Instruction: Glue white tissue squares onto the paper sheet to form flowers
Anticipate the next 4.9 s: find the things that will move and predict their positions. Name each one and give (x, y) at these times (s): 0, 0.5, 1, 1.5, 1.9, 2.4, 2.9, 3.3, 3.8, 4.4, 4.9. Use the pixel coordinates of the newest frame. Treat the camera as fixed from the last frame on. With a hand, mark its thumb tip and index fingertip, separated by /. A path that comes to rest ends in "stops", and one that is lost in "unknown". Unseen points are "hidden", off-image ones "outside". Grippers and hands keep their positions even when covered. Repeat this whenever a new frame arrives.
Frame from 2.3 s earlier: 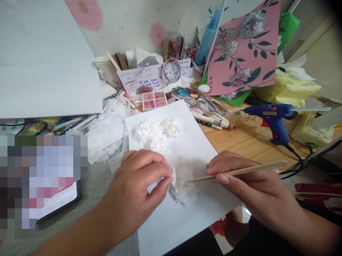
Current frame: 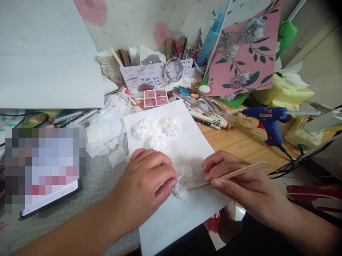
wooden craft stick: (227, 176) (225, 168) (224, 169) (223, 170) (228, 175) (230, 176) (215, 178) (214, 162) (216, 189) (221, 174) (289, 155)
white tissue square: (180, 176) (179, 177) (181, 176) (184, 179) hidden hidden hidden (177, 185) stops
left hand: (173, 175)/(174, 183) (174, 175)/(175, 181) (177, 175)/(180, 181) (179, 176)/(183, 182) (180, 179)/(183, 188) (178, 185)/(180, 194) (168, 175)/(176, 179) (176, 189)/(177, 183) (174, 192)/(174, 185) (175, 192)/(174, 183) (180, 199)/(190, 171)
right hand: (212, 180)/(207, 186) (208, 170)/(204, 174) (210, 172)/(203, 174) (208, 174)/(203, 179) (215, 180)/(212, 186) (214, 180)/(209, 185) (200, 176)/(194, 184) (199, 169)/(194, 177) (199, 191)/(192, 198) (205, 180)/(196, 182) (279, 153)/(278, 158)

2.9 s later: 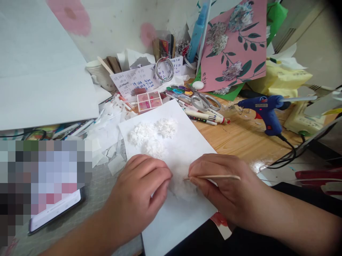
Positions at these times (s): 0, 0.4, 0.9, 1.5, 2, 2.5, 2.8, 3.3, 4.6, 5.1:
wooden craft stick: (213, 177) (205, 171) (211, 215) (218, 187) hidden hidden (296, 220) (259, 176) (219, 142) (219, 142)
left hand: (166, 179)/(174, 182) (176, 192)/(176, 185) (174, 194)/(174, 187) (175, 194)/(174, 185) (181, 201)/(188, 172) (159, 168)/(163, 165) (166, 182)/(167, 183) (182, 197)/(190, 176) (181, 199)/(183, 176) (182, 199)/(181, 180)
right hand: (196, 177)/(191, 186) (196, 170)/(191, 179) (196, 193)/(190, 200) (203, 181)/(193, 183) (274, 146)/(272, 152) (311, 170)/(305, 174) (252, 187)/(251, 191) (227, 161)/(225, 158) (218, 179)/(206, 164) (202, 151)/(194, 142)

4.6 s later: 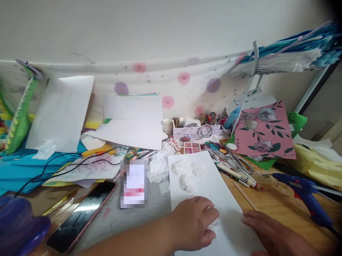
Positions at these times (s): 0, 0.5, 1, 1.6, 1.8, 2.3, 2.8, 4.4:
white paper sheet with tissue flowers: (206, 203) (206, 201) (201, 205) (196, 203) stops
blue hot glue gun: (302, 192) (302, 192) (302, 192) (302, 192) (302, 192) (302, 192) (303, 189) outside
left hand: (214, 238)/(217, 217) (215, 238)/(216, 220) (207, 233)/(218, 209) (217, 213)/(221, 212) (215, 211)/(219, 210) (218, 219)/(220, 212) (216, 211)/(218, 212) (218, 213)/(220, 214)
right hand: (254, 249)/(239, 222) (236, 204)/(228, 194) (227, 188)/(225, 184) (250, 224)/(243, 224) (239, 249)/(232, 246) (238, 227)/(223, 217) (322, 201)/(334, 203) outside

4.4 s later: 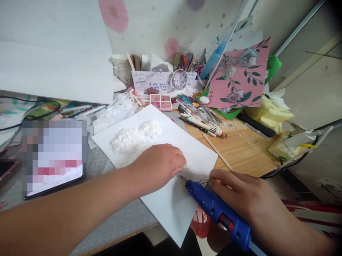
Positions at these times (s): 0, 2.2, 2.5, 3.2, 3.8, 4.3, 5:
blue hot glue gun: (219, 212) (222, 213) (224, 211) (218, 215) (222, 213) (220, 205) (212, 175)
left hand: (184, 168)/(185, 168) (184, 168)/(185, 167) (183, 168)/(185, 166) (183, 168)/(185, 167) (182, 168)/(183, 169) (182, 168)/(179, 171) (176, 168)/(177, 170)
right hand: (213, 205)/(220, 205) (221, 199)/(231, 209) (222, 197)/(233, 208) (216, 200)/(224, 209) (221, 203)/(230, 212) (217, 199)/(226, 208) (229, 193)/(233, 194)

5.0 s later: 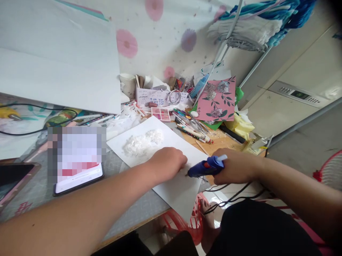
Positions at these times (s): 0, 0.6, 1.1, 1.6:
blue hot glue gun: (207, 168) (243, 147) (230, 136) (233, 137)
left hand: (179, 166)/(180, 169) (183, 155)/(187, 155) unknown
right hand: (219, 178)/(222, 177) (233, 157)/(231, 155) (225, 139)/(225, 138) (227, 141)/(228, 139)

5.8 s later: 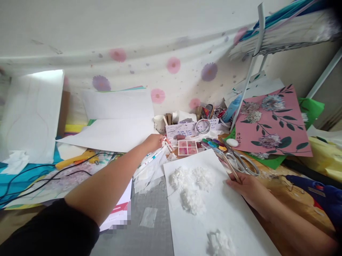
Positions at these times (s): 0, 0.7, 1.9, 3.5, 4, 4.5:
wooden craft stick: hidden (231, 168) (255, 197) hidden outside outside
bunch of white tissue squares: hidden (157, 153) (147, 220) stops
left hand: (164, 144)/(163, 141) (166, 145)/(165, 142) (123, 246)/(144, 223) outside outside outside

